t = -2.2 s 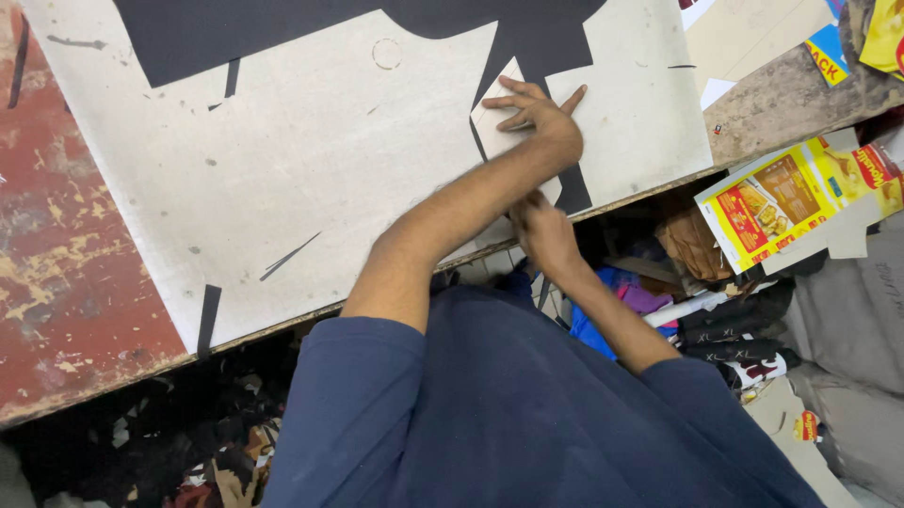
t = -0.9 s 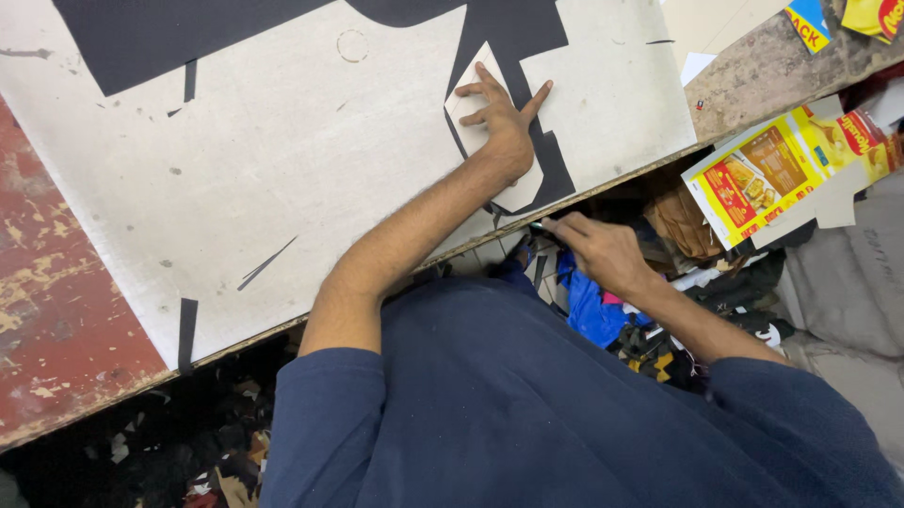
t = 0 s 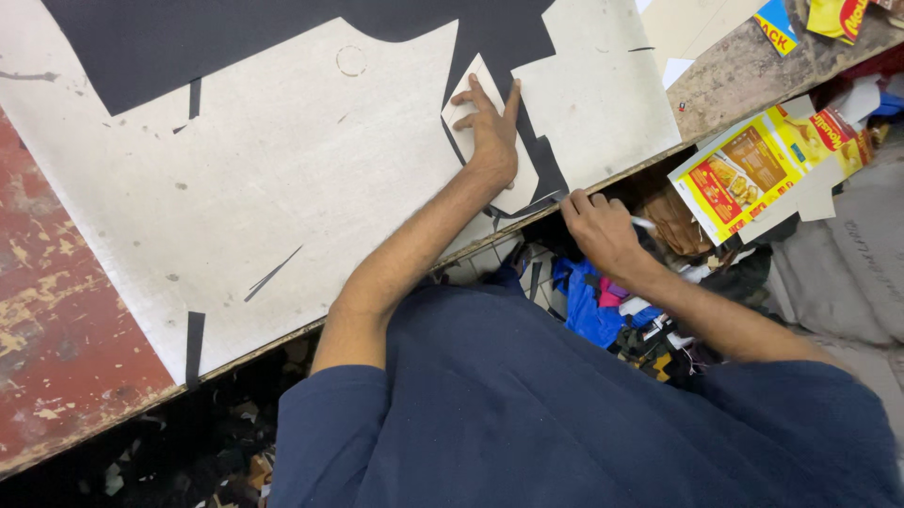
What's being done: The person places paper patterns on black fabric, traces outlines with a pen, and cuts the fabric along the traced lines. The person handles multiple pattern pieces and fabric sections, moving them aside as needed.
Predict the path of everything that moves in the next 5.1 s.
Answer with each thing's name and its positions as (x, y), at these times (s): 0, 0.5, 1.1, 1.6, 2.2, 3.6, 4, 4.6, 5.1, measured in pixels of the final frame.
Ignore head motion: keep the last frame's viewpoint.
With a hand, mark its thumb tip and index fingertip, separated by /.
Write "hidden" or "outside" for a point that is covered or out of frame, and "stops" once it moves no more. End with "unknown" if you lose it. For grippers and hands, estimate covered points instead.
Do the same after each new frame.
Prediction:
teal craft knife: (600, 209) (479, 76) (507, 18) (500, 40) (487, 66) (545, 193) (532, 305) (514, 182) (515, 169)
left hand: (502, 189)/(509, 85) (502, 159)/(488, 98) (495, 158)/(488, 93) (487, 159)/(486, 80) (503, 201)/(479, 88) (506, 201)/(476, 90) (506, 200)/(478, 85) (450, 133)/(439, 102) (419, 131)/(426, 112)
right hand: (589, 217)/(585, 211) (490, 82)/(483, 70) (485, 68)/(466, 68) (525, 34)/(507, 33) (496, 74)/(495, 59) (542, 202)/(545, 202) (518, 265)/(519, 261) (496, 205)/(525, 160) (513, 193)/(514, 165)

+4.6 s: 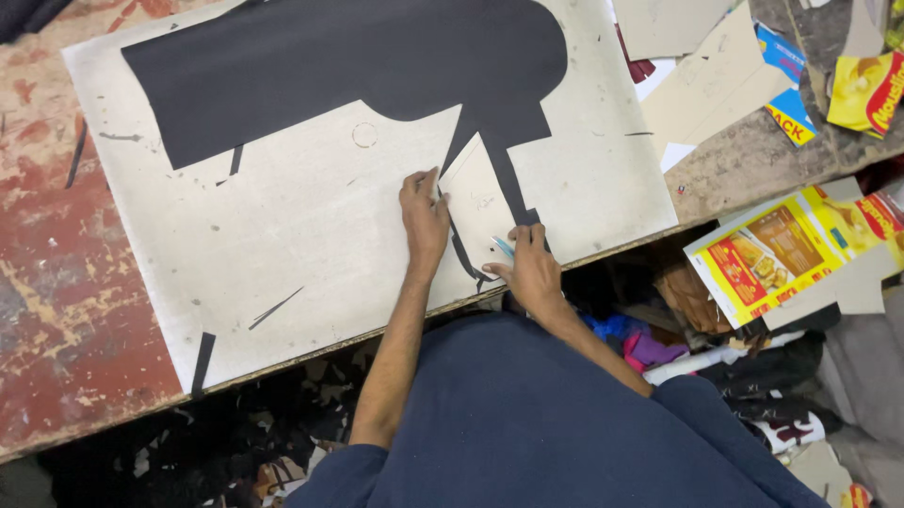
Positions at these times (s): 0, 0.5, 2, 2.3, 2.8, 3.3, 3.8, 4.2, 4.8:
small pointed cardboard pattern: (477, 209) (469, 213) (532, 220) (532, 220) (532, 220) (532, 220) (526, 217) (537, 221) (587, 200)
teal craft knife: (504, 250) (510, 238) (506, 140) (486, 140) (571, 132) (657, 123) (744, 114) (584, 210) (639, 189)
small black fabric cutout: hidden hidden (458, 192) (455, 191) (436, 194) (575, 121) (713, 110) (727, 129) (727, 129)
left hand: (450, 201)/(442, 173) (423, 197)/(431, 181) (439, 189)/(424, 193) (443, 192)/(430, 194) (413, 177)/(400, 185) (538, 143)/(535, 139) (579, 207)/(574, 189) (514, 257)/(482, 208) (543, 212)/(532, 173)
right hand: (485, 270)/(517, 231) (503, 260)/(507, 233) (512, 158)/(499, 136) (486, 148)/(484, 138) (498, 158)/(485, 145) (553, 180)/(547, 163) (723, 120)/(745, 93) (579, 236)/(570, 186) (642, 191)/(634, 173)

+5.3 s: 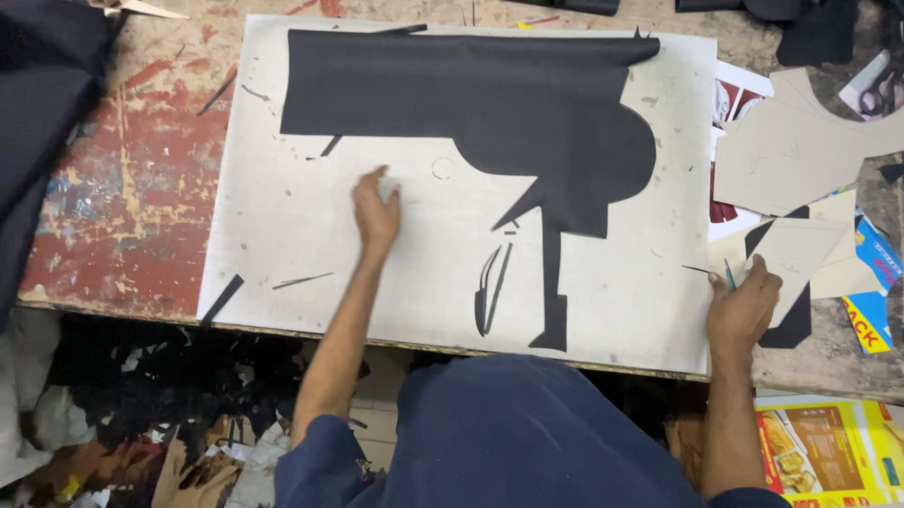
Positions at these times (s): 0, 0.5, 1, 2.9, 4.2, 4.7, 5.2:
large black fabric sheet: (487, 96) (483, 103) (484, 102) (679, 219) (515, 233) (504, 218) (504, 218)
teal craft knife: (730, 277) (733, 304) stops
left hand: (397, 185)/(384, 162) (318, 114)/(295, 113) (311, 83)/(287, 76) (788, 110)/(767, 109) (346, 232)/(296, 181) (613, 265)/(632, 225) (620, 230)/(628, 178)
right hand: (710, 280)/(761, 259) (549, 258)/(567, 264) (577, 224)/(607, 230) (489, 245)/(546, 201) (576, 354)/(575, 329) (534, 341)/(550, 301) (539, 354)/(537, 319)

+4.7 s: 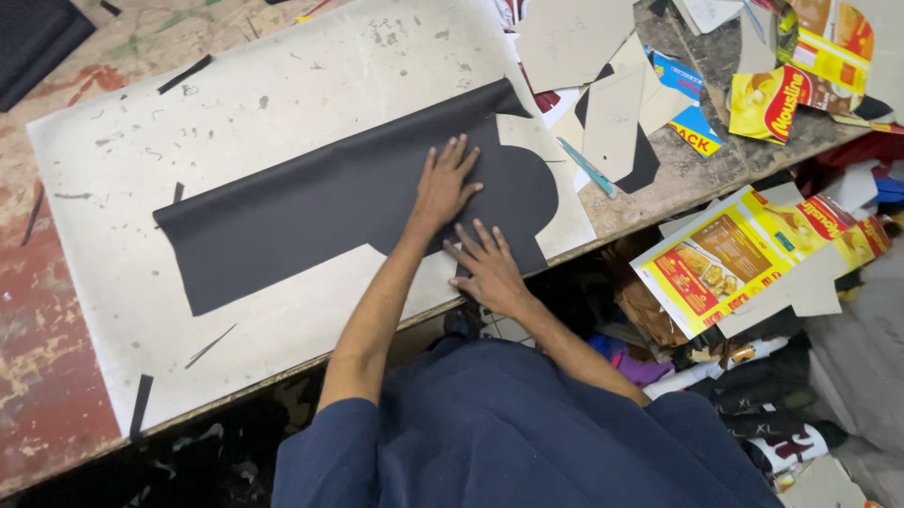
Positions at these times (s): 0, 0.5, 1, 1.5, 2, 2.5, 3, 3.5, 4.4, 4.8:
curved yellow-backed cardboard pattern: (808, 78) (808, 78) (808, 78) (805, 74) (624, 78) (476, 173) (456, 149) (449, 159) (448, 157) (371, 110)
left hand: (483, 185)/(478, 144) (473, 153)/(456, 106) (470, 156)/(455, 109) (474, 156)/(457, 111) (454, 137)/(457, 113) (398, 158)/(422, 159) (433, 173)/(431, 155) (392, 157)/(384, 136) (395, 149)/(358, 123) (401, 151)/(393, 133)
right hand: (451, 283)/(447, 242) (455, 291)/(440, 262) (484, 202)/(479, 189) (784, 114)/(801, 125) (607, 159)/(601, 137) (533, 240)/(524, 231) (508, 226)/(487, 199) (504, 214)/(472, 192) (507, 225)/(498, 190) (470, 233)/(476, 188)

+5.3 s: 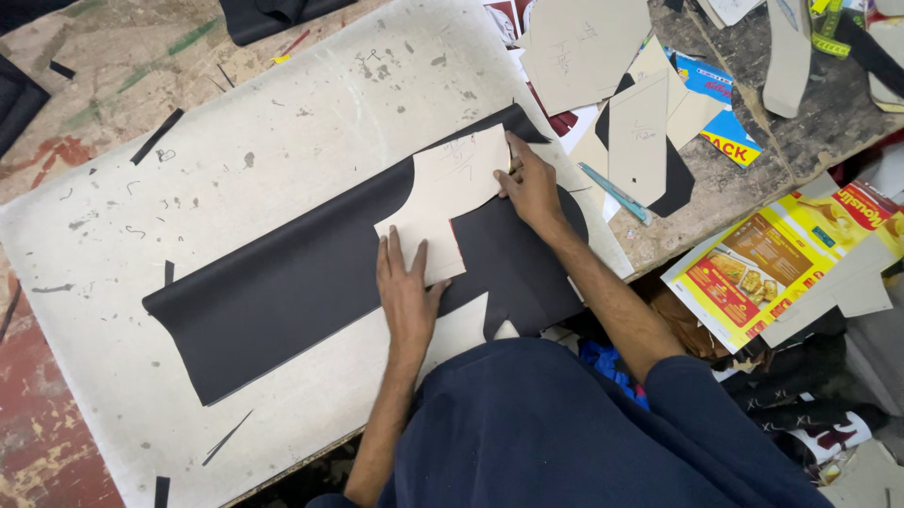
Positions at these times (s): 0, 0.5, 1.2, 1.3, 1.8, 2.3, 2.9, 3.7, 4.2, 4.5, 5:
left hand: (449, 283)/(426, 240) (449, 288)/(420, 233) (450, 287)/(420, 237) (451, 288)/(420, 239) (452, 290)/(420, 241) (454, 289)/(424, 243) (457, 289)/(428, 243) (486, 221)/(452, 175) (475, 209)/(450, 174) (475, 208)/(446, 172) (451, 202)/(452, 164)
right hand: (497, 175)/(509, 134) (496, 165)/(489, 136) (493, 170)/(484, 142) (491, 168)/(480, 139) (522, 132)/(490, 134) (496, 162)/(490, 133) (501, 162)/(486, 126) (492, 149)/(447, 140) (507, 150)/(461, 139) (512, 154)/(462, 141) (492, 165)/(457, 140)

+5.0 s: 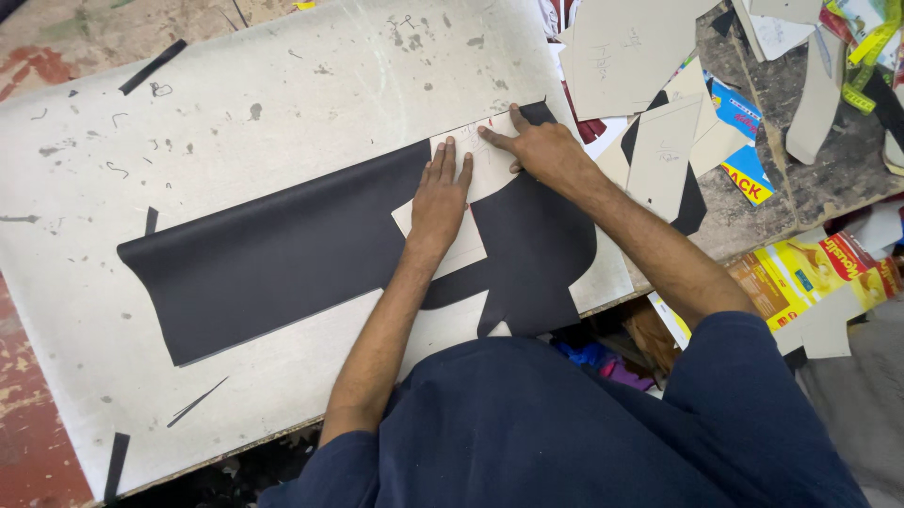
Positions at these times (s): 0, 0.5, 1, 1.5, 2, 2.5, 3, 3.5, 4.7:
teal craft knife: (626, 204) (626, 204) (621, 197) (646, 177) (570, 171) (554, 165) (544, 111) (534, 58) (492, 160)
left hand: (460, 191)/(467, 152) (462, 169)/(488, 131) (454, 162)/(491, 125) (446, 199)/(480, 137) (445, 200)/(480, 134) (447, 168)/(482, 137) (453, 179)/(494, 141) (466, 189)/(504, 141) (454, 199)/(442, 174)
right hand: (509, 160)/(477, 128) (513, 171)/(498, 135) (611, 210)/(613, 192) (629, 180)/(623, 167) (498, 188)/(479, 189) (493, 200)/(480, 197) (533, 177)/(516, 180) (551, 131)/(529, 141) (488, 152)/(474, 143)

